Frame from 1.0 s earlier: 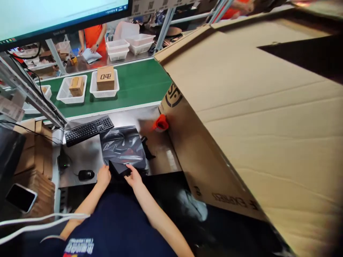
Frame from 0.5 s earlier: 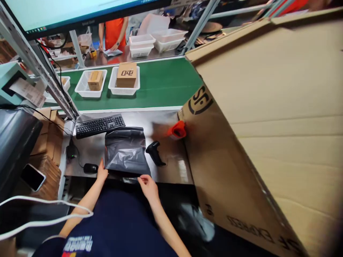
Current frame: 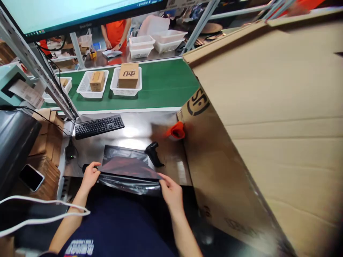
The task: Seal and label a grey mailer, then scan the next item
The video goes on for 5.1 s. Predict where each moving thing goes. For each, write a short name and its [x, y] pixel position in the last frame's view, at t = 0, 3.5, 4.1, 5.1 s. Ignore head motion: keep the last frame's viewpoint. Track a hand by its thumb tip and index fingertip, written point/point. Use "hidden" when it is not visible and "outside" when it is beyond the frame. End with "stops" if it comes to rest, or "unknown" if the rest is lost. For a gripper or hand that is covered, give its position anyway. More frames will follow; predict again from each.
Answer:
grey plastic mailer: [128, 173] [129, 165] [132, 156] [131, 166]
left hand: [98, 172]/[101, 165] [108, 170]/[105, 165] [133, 141]/[132, 131] [112, 178]/[109, 179]
right hand: [160, 177]/[155, 172] [153, 182]/[153, 185] [154, 175]/[157, 178] unknown

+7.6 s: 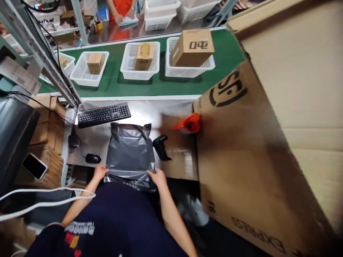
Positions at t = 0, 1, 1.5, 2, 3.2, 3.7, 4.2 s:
grey plastic mailer: [129, 155] [130, 148] [132, 153] [131, 151] [131, 147] stops
left hand: [111, 169]/[105, 170] [119, 150]/[118, 141] [117, 121]/[115, 122] [112, 119]/[113, 122] [108, 173]/[108, 175] [102, 172]/[102, 173] [102, 163]/[110, 157]
right hand: [147, 168]/[150, 167] [141, 151]/[141, 146] unknown

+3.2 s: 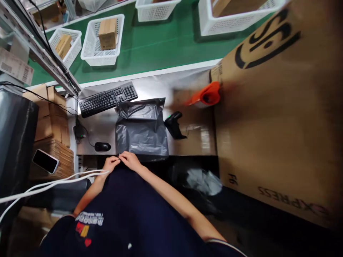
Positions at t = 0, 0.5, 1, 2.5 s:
left hand: [121, 161]/[120, 162] [114, 161]/[114, 161] [112, 152]/[120, 144] [116, 120]/[118, 123]

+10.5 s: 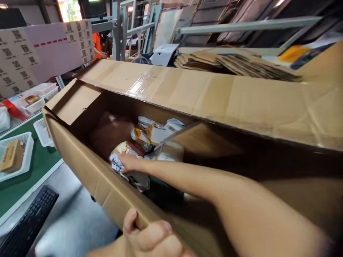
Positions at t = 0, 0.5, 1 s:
white plastic-wrapped parcel: [126, 161] [153, 124] [64, 151]
right hand: [124, 171]/[118, 152] [156, 104]/[143, 89] outside

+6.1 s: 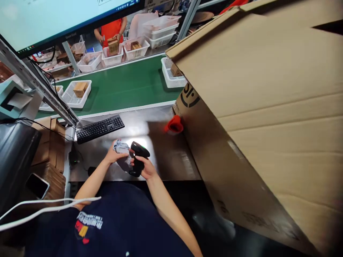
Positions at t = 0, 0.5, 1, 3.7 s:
left hand: [127, 154]/[122, 143] [124, 150]/[123, 147] [115, 142]/[116, 142] [130, 154]/[129, 152]
right hand: [135, 157]/[131, 152] [130, 162]/[132, 162] unknown

